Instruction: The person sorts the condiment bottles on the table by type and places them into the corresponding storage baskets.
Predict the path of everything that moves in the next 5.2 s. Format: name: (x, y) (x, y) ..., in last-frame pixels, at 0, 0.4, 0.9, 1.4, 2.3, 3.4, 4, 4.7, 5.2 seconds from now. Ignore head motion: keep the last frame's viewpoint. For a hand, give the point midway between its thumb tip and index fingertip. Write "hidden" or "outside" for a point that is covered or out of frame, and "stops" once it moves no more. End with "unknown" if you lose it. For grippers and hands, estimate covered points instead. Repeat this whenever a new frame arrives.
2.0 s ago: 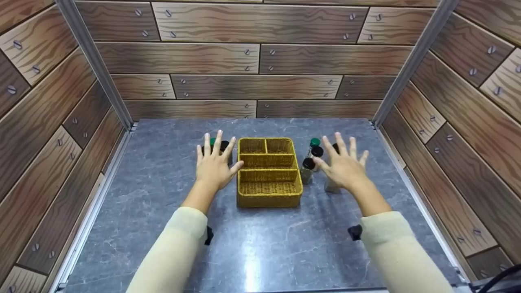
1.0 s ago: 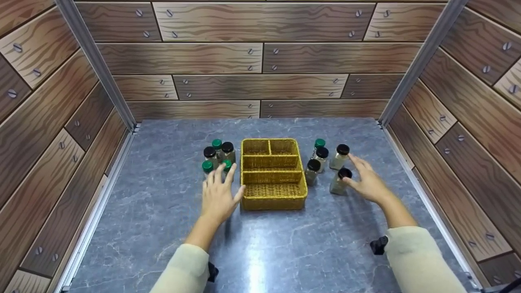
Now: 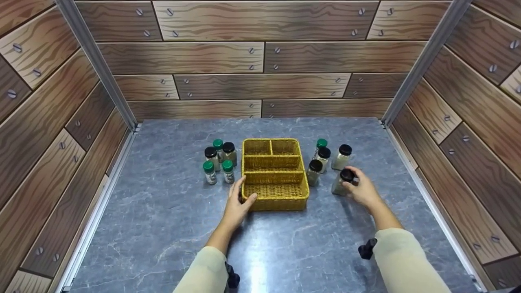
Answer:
black-capped jar of dark spice: (343, 182) (342, 181) (343, 182) (344, 180) (336, 169) (302, 166) (288, 162) (272, 159) (263, 160)
right hand: (349, 178) (349, 179) (349, 178) (350, 174) (343, 162) (308, 161) (294, 159) (278, 155) (269, 158)

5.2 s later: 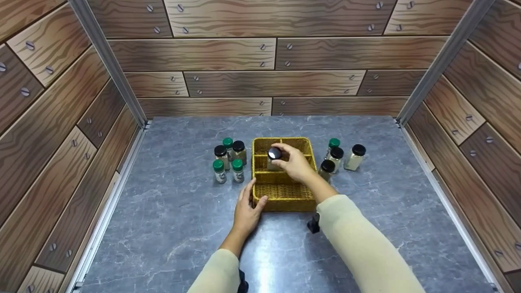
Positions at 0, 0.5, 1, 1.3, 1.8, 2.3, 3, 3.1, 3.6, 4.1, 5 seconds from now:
black-capped jar of dark spice: (274, 160) (268, 160) (264, 163) stops
right hand: (280, 158) (273, 161) (269, 164) (268, 163) (268, 163) (268, 164) (272, 161) (273, 161) (292, 157) (317, 157) (361, 148)

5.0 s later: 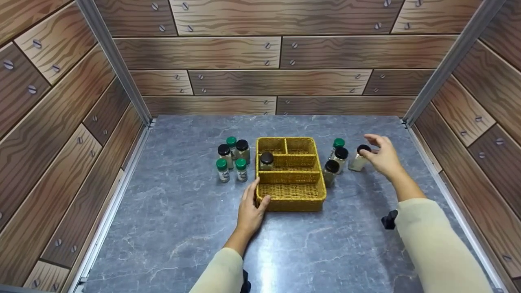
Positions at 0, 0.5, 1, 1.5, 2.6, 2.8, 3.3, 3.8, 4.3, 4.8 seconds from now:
black-capped jar of pale powder: (360, 158) (360, 158) (359, 157) (359, 158) (367, 156) (368, 154) (366, 152) (346, 153) (321, 162) (298, 174)
right hand: (366, 148) (368, 151) (364, 153) (365, 154) (371, 150) (375, 147) (372, 146) (352, 148) (327, 157) (304, 170)

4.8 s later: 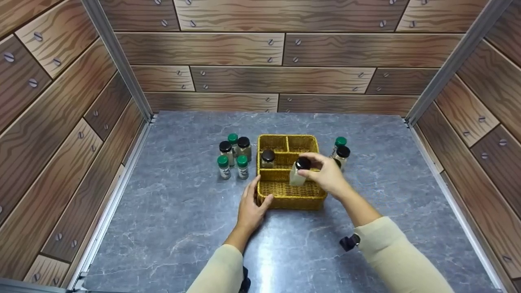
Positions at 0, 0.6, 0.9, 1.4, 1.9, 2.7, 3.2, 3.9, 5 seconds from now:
black-capped jar of pale powder: (300, 172) (287, 177) (283, 179) (274, 182) (269, 183) stops
right hand: (305, 168) (292, 173) (288, 175) (279, 178) (273, 180) (273, 180) (274, 180) (275, 179) (326, 173)

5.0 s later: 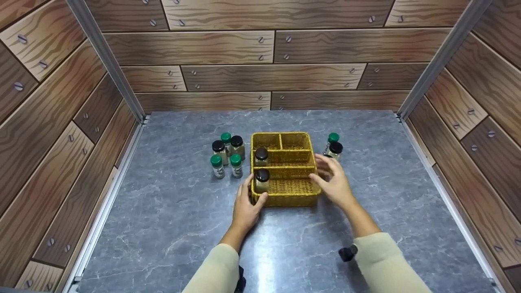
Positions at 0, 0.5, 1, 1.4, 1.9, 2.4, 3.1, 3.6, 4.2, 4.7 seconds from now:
right hand: (319, 169) (336, 166) (333, 163) (331, 163) (329, 163) (329, 164) (329, 163) (332, 164) (338, 164) (338, 159)

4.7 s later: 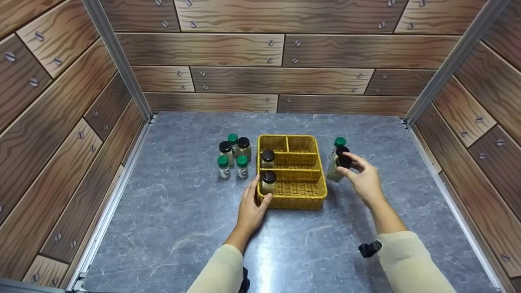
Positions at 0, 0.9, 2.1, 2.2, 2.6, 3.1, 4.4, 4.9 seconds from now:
black-capped jar of dark spice: (339, 168) (313, 158) (287, 157) stops
right hand: (345, 163) (321, 154) (292, 156) (291, 157) (290, 160) (291, 160) (294, 159) (307, 158)

